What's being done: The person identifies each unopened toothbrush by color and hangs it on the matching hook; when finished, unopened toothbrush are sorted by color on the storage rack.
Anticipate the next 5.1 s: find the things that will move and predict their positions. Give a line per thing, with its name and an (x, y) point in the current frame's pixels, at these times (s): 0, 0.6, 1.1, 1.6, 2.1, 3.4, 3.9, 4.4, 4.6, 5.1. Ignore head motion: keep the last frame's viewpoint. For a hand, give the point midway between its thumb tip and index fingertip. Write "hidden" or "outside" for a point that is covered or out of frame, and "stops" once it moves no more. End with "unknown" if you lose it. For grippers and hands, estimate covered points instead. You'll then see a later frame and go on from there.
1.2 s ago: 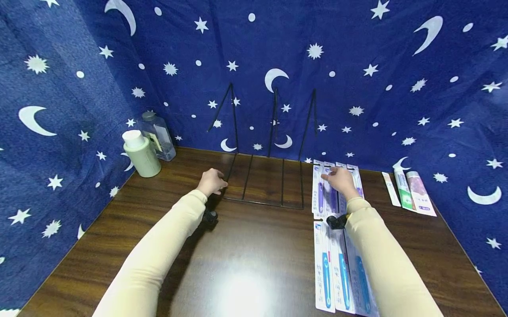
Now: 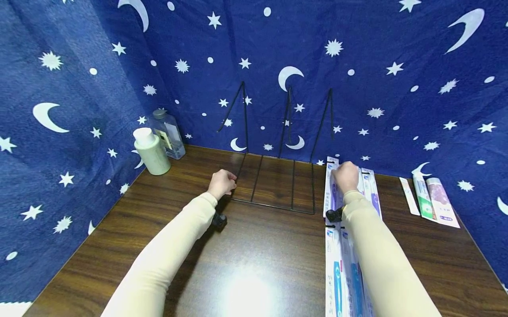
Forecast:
purple toothbrush pack: (330, 187) (343, 173) (352, 160) (354, 171) (307, 178) (277, 145) (281, 132) stops
right hand: (338, 174) (354, 156) (368, 148) (371, 161) (318, 169) (287, 135) (288, 123) (296, 126) (305, 137) (346, 167)

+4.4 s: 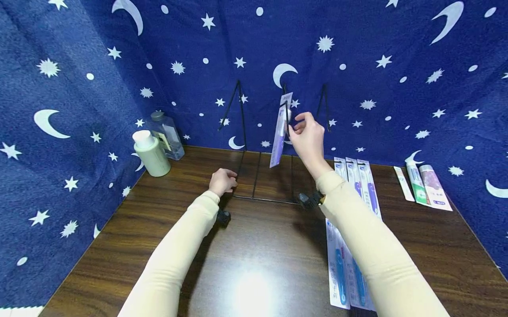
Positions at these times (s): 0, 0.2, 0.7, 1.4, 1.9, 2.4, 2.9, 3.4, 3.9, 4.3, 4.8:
purple toothbrush pack: (341, 173) (341, 173) (341, 173) (341, 173) (339, 183) (338, 180) (342, 162) (351, 150) (351, 153) (319, 165) (284, 169)
right hand: (292, 121) (301, 132) (341, 159) (352, 172) (347, 171) (346, 167) (351, 145) (361, 139) (360, 143) (329, 155) (292, 161)

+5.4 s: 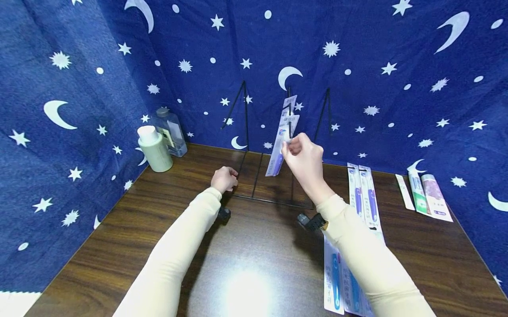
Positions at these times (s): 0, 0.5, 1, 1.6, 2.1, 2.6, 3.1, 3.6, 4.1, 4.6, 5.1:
purple toothbrush pack: (356, 192) (356, 192) (356, 192) (356, 192) (356, 192) (356, 192) (358, 191) (358, 181) (364, 166) (367, 159) (342, 164)
right hand: (288, 143) (288, 132) (299, 142) (346, 163) (364, 176) (363, 179) (362, 181) (364, 170) (375, 153) (377, 151) (355, 155)

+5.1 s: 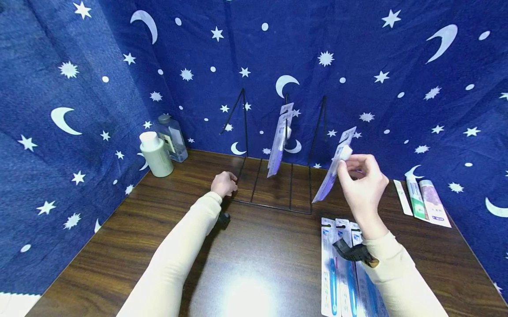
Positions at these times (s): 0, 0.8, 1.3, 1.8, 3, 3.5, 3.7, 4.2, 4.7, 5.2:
purple toothbrush pack: (333, 167) (283, 171) (277, 162) (280, 148) stops
purple toothbrush pack: (367, 201) (367, 201) (367, 201) (367, 201) (367, 201) (367, 201) (367, 201) (367, 201) (363, 194) (366, 190)
right hand: (349, 160) (293, 165) (286, 155) (287, 143) (333, 168) (366, 181) (375, 184) (376, 185) (371, 185) (376, 180)

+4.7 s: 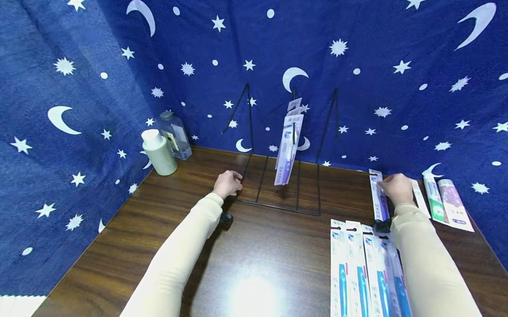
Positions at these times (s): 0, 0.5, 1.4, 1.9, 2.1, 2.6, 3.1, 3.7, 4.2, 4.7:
purple toothbrush pack: (379, 199) (383, 195) (395, 160) (375, 167) (364, 169) (318, 175) (293, 176) (287, 166) (285, 160) (289, 159)
right hand: (385, 185) (391, 179) (409, 155) (390, 156) (378, 160) (331, 165) (303, 167) (297, 155) (296, 155) (324, 179)

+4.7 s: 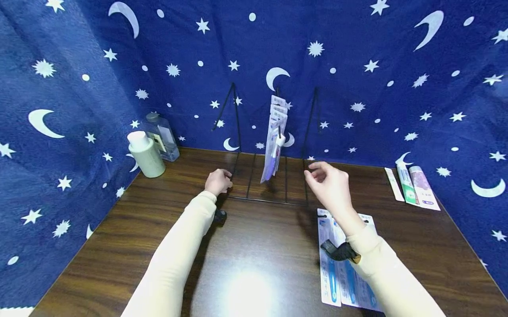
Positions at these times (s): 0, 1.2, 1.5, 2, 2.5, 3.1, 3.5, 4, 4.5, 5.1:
blue toothbrush pack: (329, 262) (330, 256) (328, 249) (330, 229) (323, 200) (311, 167) (307, 162) (304, 143) (304, 132) (308, 133)
right hand: (308, 171) (328, 231) (328, 225) (333, 206) (335, 190) (324, 157) (319, 152) (316, 136) (314, 125) (319, 135)

